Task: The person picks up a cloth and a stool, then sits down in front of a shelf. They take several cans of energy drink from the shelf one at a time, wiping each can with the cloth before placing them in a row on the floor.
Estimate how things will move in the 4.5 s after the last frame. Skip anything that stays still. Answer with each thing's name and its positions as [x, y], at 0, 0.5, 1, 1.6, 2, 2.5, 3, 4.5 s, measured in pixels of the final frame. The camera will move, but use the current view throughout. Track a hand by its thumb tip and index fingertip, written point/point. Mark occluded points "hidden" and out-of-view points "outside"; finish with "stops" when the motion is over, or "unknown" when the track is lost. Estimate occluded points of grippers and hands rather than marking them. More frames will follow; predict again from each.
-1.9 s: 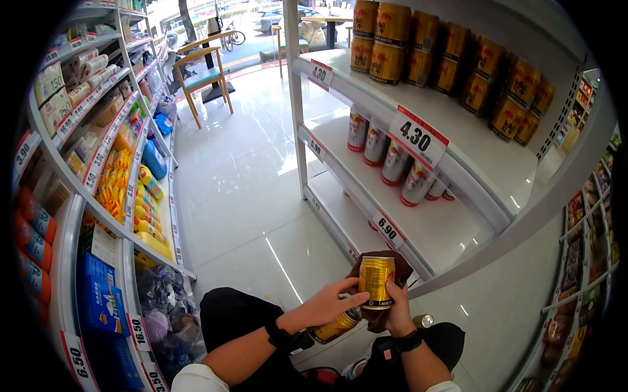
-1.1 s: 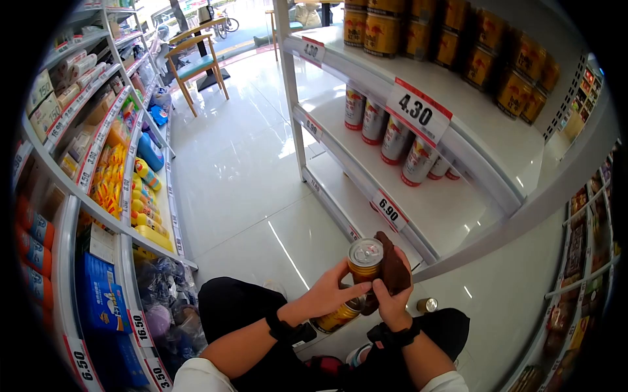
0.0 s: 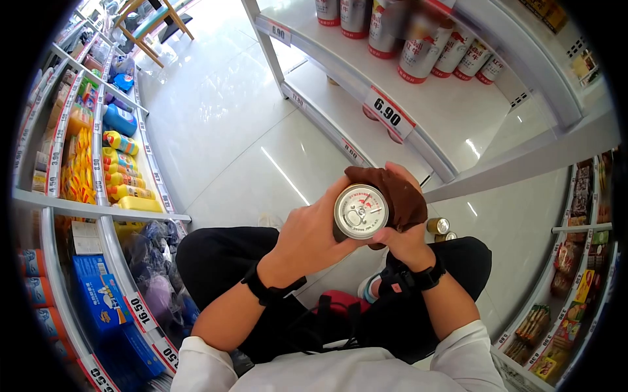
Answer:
brown cloth: [402, 200] [396, 200] [410, 201] [357, 229] [383, 236] [386, 215] [370, 225] [381, 218]
gold energy drink can: [360, 213] [360, 215] [361, 209] [357, 187] [360, 199] [359, 204] [361, 194] [355, 201]
left hand: [370, 233]/[350, 174] [365, 236]/[346, 178] [366, 232]/[346, 180] [350, 219]/[340, 180] [355, 217]/[343, 175] [357, 222]/[348, 181] [359, 227]/[346, 184] [355, 219]/[343, 180]
right hand: [367, 243]/[385, 158] [360, 244]/[383, 161] [373, 213]/[395, 168] [355, 239]/[350, 202] [370, 227]/[369, 209] [376, 215]/[375, 186] [370, 223]/[361, 193] [374, 223]/[367, 198]

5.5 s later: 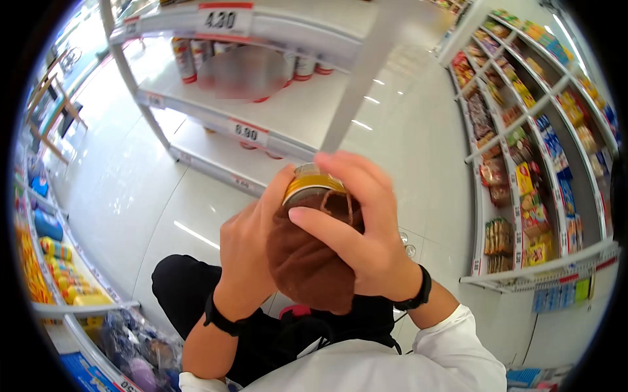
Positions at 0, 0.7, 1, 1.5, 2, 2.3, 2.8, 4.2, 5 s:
brown cloth: [310, 260] [470, 241] [428, 261] [355, 235] [342, 225] [344, 224] [401, 178] [248, 230] [252, 225]
gold energy drink can: [313, 189] [455, 226] [417, 266] hidden hidden hidden hidden hidden hidden
gold energy drink can: hidden [293, 237] [221, 218] [223, 221] [231, 228] [237, 225] [254, 207] [212, 224] [220, 225]
left hand: [325, 232]/[293, 169] [267, 179]/[281, 159] [208, 189]/[232, 184] [202, 193]/[226, 195] [204, 196]/[230, 201] [207, 196]/[232, 198] [222, 187]/[245, 182] [226, 222]/[200, 201] [227, 223]/[209, 202]
right hand: [316, 240]/[301, 209] [459, 230]/[473, 211] [419, 260]/[426, 255] [355, 240]/[362, 228] [342, 230]/[348, 216] [346, 230]/[351, 216] [392, 184]/[401, 159] [249, 245]/[231, 217] [254, 239]/[238, 219]

